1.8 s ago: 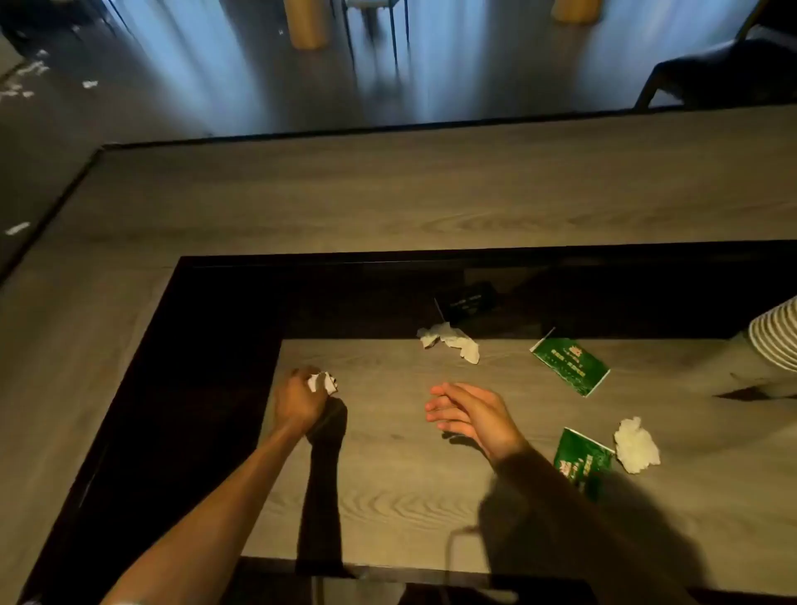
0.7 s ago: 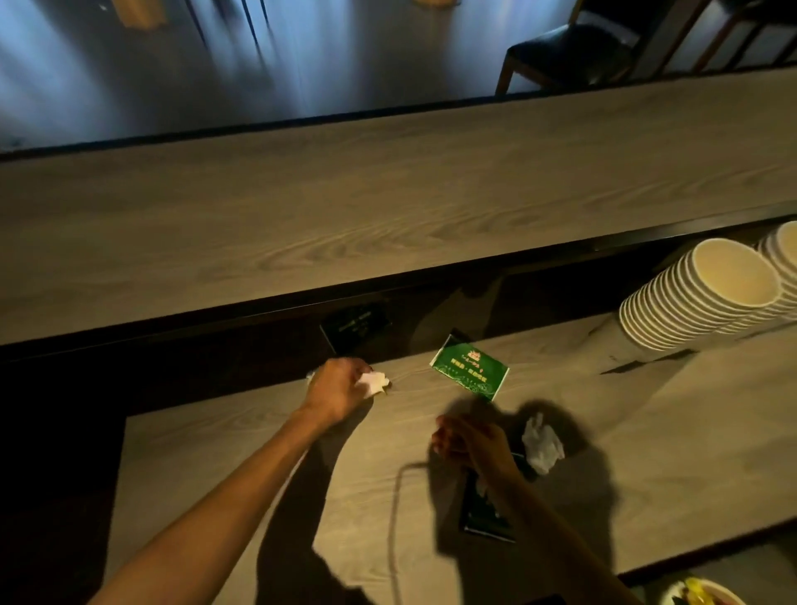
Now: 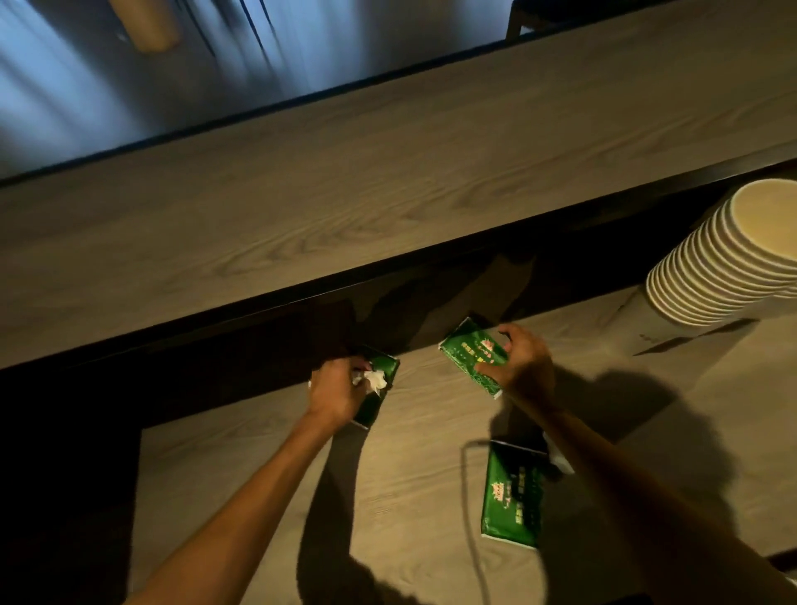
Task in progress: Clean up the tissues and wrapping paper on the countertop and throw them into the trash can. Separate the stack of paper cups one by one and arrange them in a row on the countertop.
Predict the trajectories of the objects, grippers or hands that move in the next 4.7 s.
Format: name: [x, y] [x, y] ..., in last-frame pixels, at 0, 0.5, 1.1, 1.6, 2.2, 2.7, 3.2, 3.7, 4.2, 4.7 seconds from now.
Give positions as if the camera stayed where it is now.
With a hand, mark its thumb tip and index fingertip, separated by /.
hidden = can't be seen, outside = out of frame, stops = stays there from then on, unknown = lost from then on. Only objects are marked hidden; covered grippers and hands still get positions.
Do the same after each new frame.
crumpled white tissue: [374, 379] [529, 503] [519, 499] hidden hidden outside hidden hidden hidden hidden
large crumpled white tissue: [559, 459] [559, 459] [599, 478] [641, 498] outside outside hidden hidden hidden hidden
green paper wrapper: [375, 389] [538, 508] [537, 496] hidden hidden hidden hidden hidden hidden hidden
green paper wrapper: [476, 355] [562, 403] [562, 443] [736, 459] outside outside outside outside stops
green paper wrapper: [513, 494] [513, 494] [516, 537] [769, 544] outside outside hidden hidden hidden hidden
left hand: [367, 381]/[369, 369] [526, 506]/[531, 486] [507, 483]/[507, 468] [664, 471]/[662, 446] outside outside outside outside outside [736, 420]/[665, 365]
right hand: [477, 374]/[502, 344] [565, 414]/[577, 422] [568, 460]/[577, 443] [752, 489]/[737, 455] outside outside outside outside outside outside

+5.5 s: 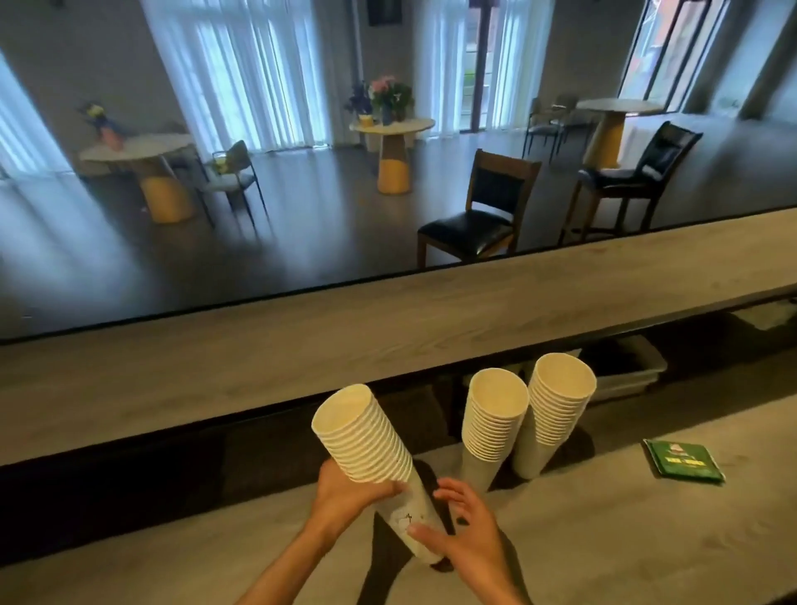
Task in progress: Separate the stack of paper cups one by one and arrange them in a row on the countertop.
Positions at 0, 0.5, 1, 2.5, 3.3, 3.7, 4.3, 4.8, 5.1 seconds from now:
stack of white paper cups: [380, 472] outside outside outside outside outside outside outside outside
left hand: [400, 496]/[376, 453] outside outside outside outside outside outside outside outside
right hand: [404, 537]/[430, 488] [60, 495]/[88, 435] outside outside outside outside outside outside outside

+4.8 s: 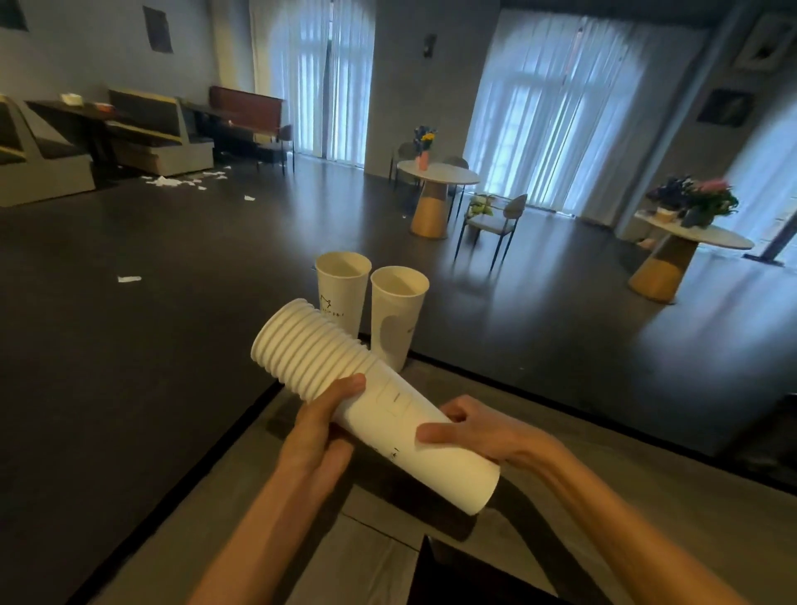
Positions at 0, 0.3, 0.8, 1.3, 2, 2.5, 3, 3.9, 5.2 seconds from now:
stack of white paper cups: [370, 402] [330, 371] [331, 383] [359, 392] [454, 407] [386, 370] [467, 410] [518, 433] hidden
white paper cup: hidden [440, 430] [470, 351] [457, 338] [462, 326] stops
white paper cup: hidden hidden hidden hidden hidden [545, 380] [529, 355] [536, 347] [536, 347]
white paper cup: hidden hidden hidden hidden hidden hidden hidden [589, 489] [620, 378]
left hand: [371, 383]/[342, 371] [365, 388]/[339, 368] [320, 363]/[318, 359] [343, 382]/[343, 356] [456, 396]/[423, 369] [375, 353]/[365, 345] [462, 398]/[437, 358] [563, 461]/[496, 393] unknown
right hand: [411, 438]/[417, 425] [435, 466]/[434, 406] [444, 386]/[470, 345] [434, 380]/[460, 337] [504, 494]/[491, 439] [506, 415]/[535, 371] [498, 410]/[532, 371] [578, 537]/[552, 455] [640, 467]/[636, 461]

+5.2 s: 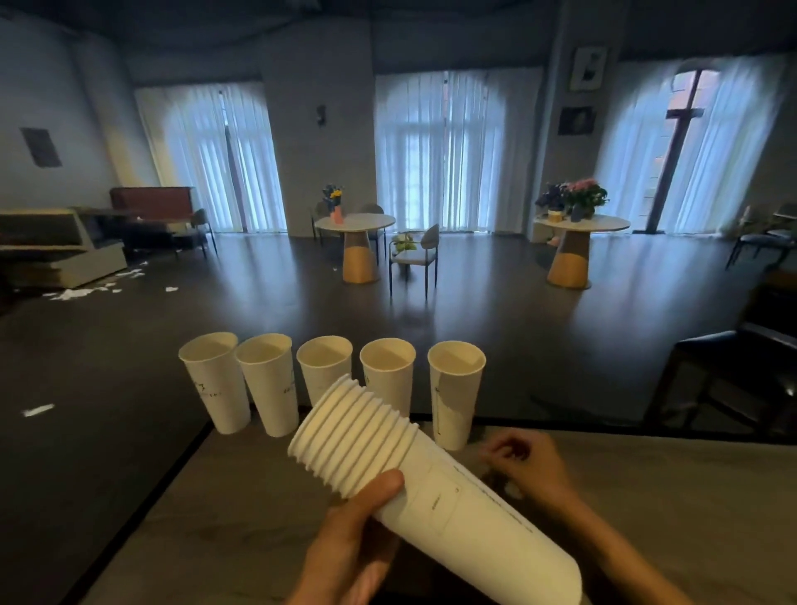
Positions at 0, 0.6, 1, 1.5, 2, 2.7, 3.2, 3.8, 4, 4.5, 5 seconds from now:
stack of white paper cups: hidden [534, 510] [418, 453] [436, 459] [613, 491] [506, 434] [510, 453] [729, 500] [723, 493] [624, 431] [714, 484]
white paper cup: hidden [610, 555] [574, 431] [533, 394] [536, 382] stops
white paper cup: hidden hidden hidden hidden hidden [634, 431] [598, 398] [611, 386] stops
white paper cup: hidden hidden hidden hidden hidden hidden hidden hidden outside [712, 430] [672, 401]
right hand: [483, 455]/[481, 451] [597, 562]/[554, 501] [550, 463]/[563, 404] [513, 428]/[532, 378] [632, 459]/[594, 507] [600, 476]/[619, 420] [567, 435]/[593, 387] [765, 523]/[690, 519] [782, 577]/[719, 503] [673, 467]/[688, 413] [656, 451]/[673, 404]

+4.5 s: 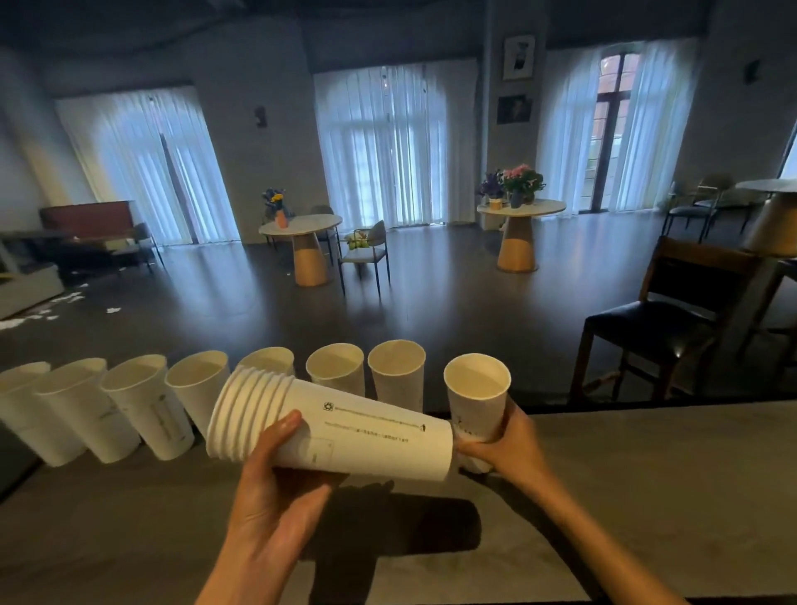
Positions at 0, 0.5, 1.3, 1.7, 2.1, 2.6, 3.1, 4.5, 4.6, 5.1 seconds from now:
stack of white paper cups: [329, 427] [390, 468] [480, 451] [419, 427] [425, 445] [525, 503] [554, 449] [748, 442] [754, 444] [689, 404]
white paper cup: [477, 409] [456, 386] stops
white paper cup: hidden hidden [572, 501] [552, 406] [516, 384] [521, 374] stops
white paper cup: hidden hidden hidden hidden hidden hidden [648, 513] [644, 369] stops
left hand: [301, 413]/[308, 396] [357, 478]/[356, 420] [496, 448]/[462, 420] [395, 410]/[390, 401] [405, 441]/[376, 408] [487, 463]/[469, 425] [613, 461]/[538, 416] [765, 406]/[670, 386] [762, 406]/[678, 385] [690, 384]/[613, 362]
right hand: [447, 448]/[477, 394] [445, 434]/[471, 386] [567, 552]/[550, 464] [521, 440]/[543, 388] [490, 415]/[516, 374] [572, 443]/[553, 477] [646, 575]/[618, 486] outside/[725, 460] outside/[733, 460] [725, 471]/[723, 412]

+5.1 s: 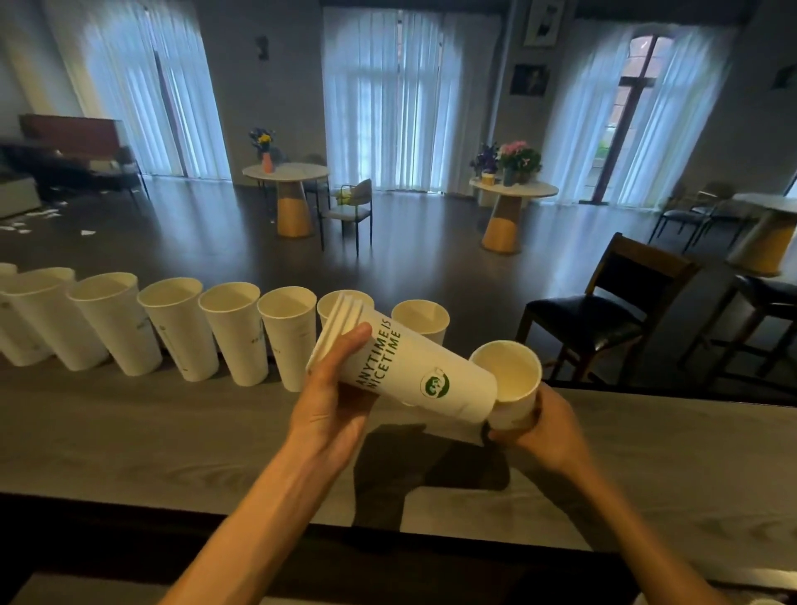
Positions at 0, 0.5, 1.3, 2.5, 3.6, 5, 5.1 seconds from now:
stack of white paper cups: [402, 362] [393, 390] [567, 395] [619, 407] hidden hidden hidden
white paper cup: [507, 384] [479, 351] [487, 346] stops
white paper cup: hidden hidden [589, 443] [529, 361] stops
white paper cup: hidden hidden hidden hidden [751, 424] [665, 369] [663, 370]
white paper cup: hidden hidden hidden hidden [646, 376] [595, 358] [595, 359]
left hand: [383, 340]/[365, 318] [356, 367]/[357, 341] [598, 403]/[555, 350] [611, 358]/[588, 326] [697, 392]/[629, 327] [598, 429]/[547, 376] [601, 438]/[548, 384]
right hand: [488, 437]/[503, 385] [454, 395]/[479, 351] [612, 479]/[582, 428] [611, 396]/[608, 407] [703, 441]/[746, 419] [635, 420]/[670, 403] [639, 428]/[682, 411]

